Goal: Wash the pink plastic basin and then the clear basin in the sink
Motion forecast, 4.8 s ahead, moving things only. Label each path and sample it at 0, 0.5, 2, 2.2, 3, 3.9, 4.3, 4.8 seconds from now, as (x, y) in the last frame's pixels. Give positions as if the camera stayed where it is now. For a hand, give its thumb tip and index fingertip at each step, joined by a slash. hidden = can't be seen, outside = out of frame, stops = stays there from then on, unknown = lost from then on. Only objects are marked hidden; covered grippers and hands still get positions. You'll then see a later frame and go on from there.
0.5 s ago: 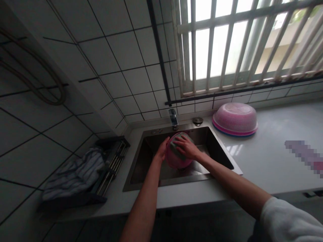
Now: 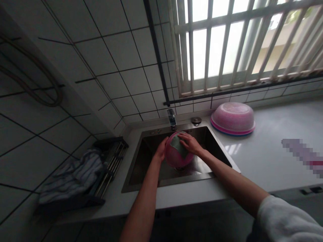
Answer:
right hand: (180, 142)/(176, 137) (179, 145)/(176, 137) (174, 154)/(167, 152) (180, 143)/(174, 139) (178, 147)/(176, 138) (176, 149)/(170, 143) (172, 155)/(166, 153) (174, 155)/(168, 149)

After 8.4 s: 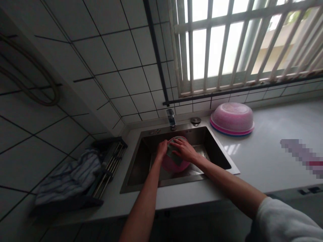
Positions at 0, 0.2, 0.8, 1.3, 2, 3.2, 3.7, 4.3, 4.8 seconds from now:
green scouring pad: (175, 151) (175, 151) (176, 148) (176, 148) (176, 149) (178, 147) (180, 147) (176, 152) (176, 152)
right hand: (173, 151)/(170, 143) (176, 148)/(173, 140) (177, 147)/(172, 143) (177, 147)/(173, 141) (177, 145)/(173, 139) (179, 143)/(175, 138) (180, 142)/(177, 137) (172, 153)/(167, 149) (173, 154)/(169, 147)

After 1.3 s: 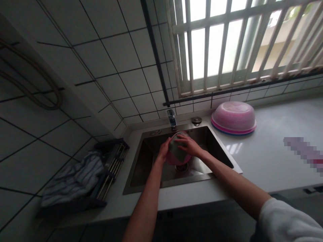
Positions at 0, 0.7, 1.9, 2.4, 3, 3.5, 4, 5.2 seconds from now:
right hand: (178, 148)/(174, 141) (178, 145)/(174, 139) (180, 143)/(176, 138) (181, 142)/(178, 137) (174, 154)/(168, 149) (174, 154)/(170, 148) (181, 143)/(178, 137) (181, 143)/(177, 138)

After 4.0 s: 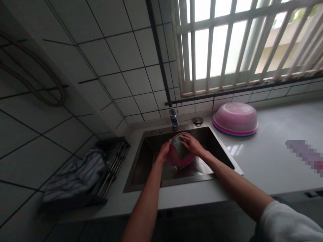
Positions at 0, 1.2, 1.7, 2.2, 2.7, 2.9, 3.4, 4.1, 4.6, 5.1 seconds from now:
green scouring pad: (180, 146) (182, 147) (183, 145) (183, 146) (175, 152) (183, 144) (183, 145) (180, 146) (182, 143) (185, 144)
right hand: (182, 143)/(179, 137) (182, 142)/(178, 138) (182, 142)/(179, 136) (182, 143)/(179, 137) (175, 151)/(170, 145) (183, 140)/(180, 135) (182, 141)/(179, 136) (181, 143)/(177, 138) (183, 140)/(180, 135) (185, 138)/(183, 134)

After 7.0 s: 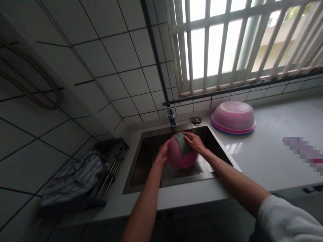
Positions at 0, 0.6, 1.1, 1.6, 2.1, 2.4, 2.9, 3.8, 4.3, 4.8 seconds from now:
small pink plastic basin: (182, 151) (181, 150) (181, 150) (177, 155) (180, 152) (180, 151) (177, 147) (181, 150) (179, 160) (182, 161)
green scouring pad: (184, 144) (182, 145) (183, 144) (174, 154) (175, 146) (181, 141) (168, 143) (188, 141) (183, 145) (179, 143)
left hand: (171, 138)/(172, 142) (170, 139)/(171, 142) (171, 138)/(173, 142) (168, 140)/(171, 144) (170, 137)/(171, 142) (166, 136)/(168, 143) (162, 138)/(166, 142) (180, 144)/(180, 147) (178, 147)/(178, 137) (172, 146)/(177, 143)
right hand: (182, 138)/(179, 135) (181, 140)/(178, 135) (183, 138)/(180, 134) (172, 155)/(166, 150) (175, 146)/(171, 142) (182, 137)/(178, 132) (174, 148)/(166, 141) (187, 137)/(187, 139) (185, 148)/(182, 147) (180, 147)/(179, 147)

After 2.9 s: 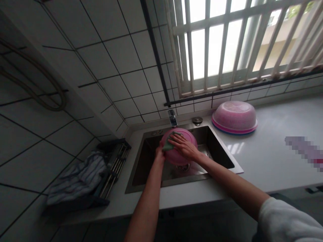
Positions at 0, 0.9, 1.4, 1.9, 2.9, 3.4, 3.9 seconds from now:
small pink plastic basin: (179, 147) (183, 150) (181, 160) (183, 161) (184, 161) (178, 153) (183, 159)
green scouring pad: (170, 143) (190, 140) (184, 144) (180, 143) (178, 144) (194, 144) (176, 141)
left hand: (164, 138)/(167, 141) (181, 144)/(181, 146) (179, 147)/(179, 136) (173, 146)/(178, 143) (178, 145)/(179, 144) (164, 142)/(165, 141) (172, 145)/(175, 142)
right hand: (175, 148)/(168, 140) (189, 137)/(188, 138) (186, 148)/(183, 147) (182, 147)/(180, 147) (179, 145)/(175, 143) (192, 138)/(191, 137) (178, 142)/(177, 142)

